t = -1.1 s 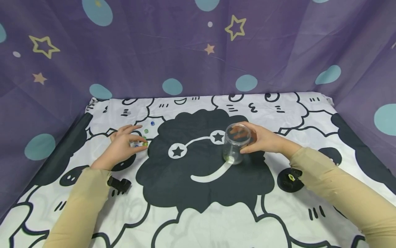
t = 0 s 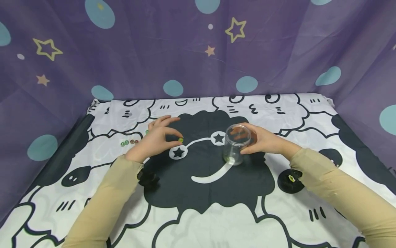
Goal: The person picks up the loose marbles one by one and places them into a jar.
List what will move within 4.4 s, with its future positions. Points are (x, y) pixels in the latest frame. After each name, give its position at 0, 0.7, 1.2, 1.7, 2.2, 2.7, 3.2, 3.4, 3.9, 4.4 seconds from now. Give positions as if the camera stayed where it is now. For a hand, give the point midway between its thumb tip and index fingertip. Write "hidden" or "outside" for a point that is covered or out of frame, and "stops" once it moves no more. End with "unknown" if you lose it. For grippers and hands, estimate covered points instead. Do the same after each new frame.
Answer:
yellow-green marble: (181, 140) (201, 132) (223, 129) (233, 129) (237, 143) (241, 158) stops
left hand: (177, 143) (198, 135) (220, 131) (230, 132) unknown

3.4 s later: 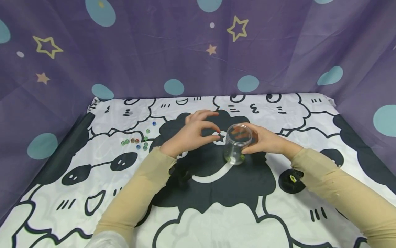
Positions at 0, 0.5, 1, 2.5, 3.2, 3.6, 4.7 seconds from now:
left hand: (215, 136) (204, 140) (194, 142) (134, 139) (120, 139) (120, 143) (119, 146)

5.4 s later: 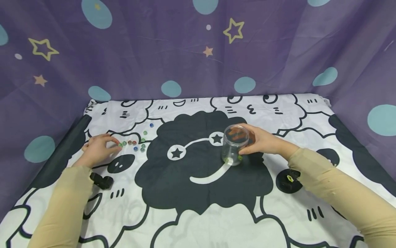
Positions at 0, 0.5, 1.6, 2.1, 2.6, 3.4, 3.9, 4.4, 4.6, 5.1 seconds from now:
green glass marble: (121, 145) (120, 142) (138, 139) (153, 138) (166, 136) (193, 130) (215, 129) (229, 130) (233, 130) hidden
left hand: (115, 147) (115, 144) (133, 141) (148, 140) (162, 138) (188, 133) (210, 132) (224, 132) (228, 133) (225, 135)

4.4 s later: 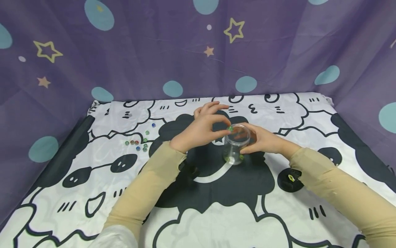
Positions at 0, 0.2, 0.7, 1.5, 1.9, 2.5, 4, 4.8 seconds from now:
left hand: (225, 132) (229, 132) (225, 134) (213, 140) (205, 144) (186, 148) (139, 145) (131, 147)

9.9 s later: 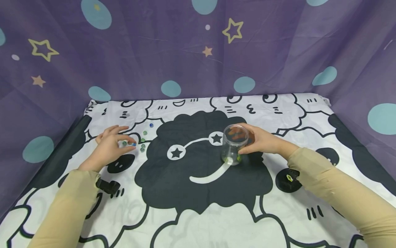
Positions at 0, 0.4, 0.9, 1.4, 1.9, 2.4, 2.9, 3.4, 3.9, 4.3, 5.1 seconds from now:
blue glass marble: (134, 144) (140, 142) (145, 143) (156, 142) (168, 141) (182, 136) (197, 133) (211, 131) (227, 129) (233, 131) hidden
left hand: (130, 147) (135, 145) (141, 145) (152, 145) (164, 143) (179, 140) (194, 136) (207, 134) (223, 132) (230, 134) (221, 135)

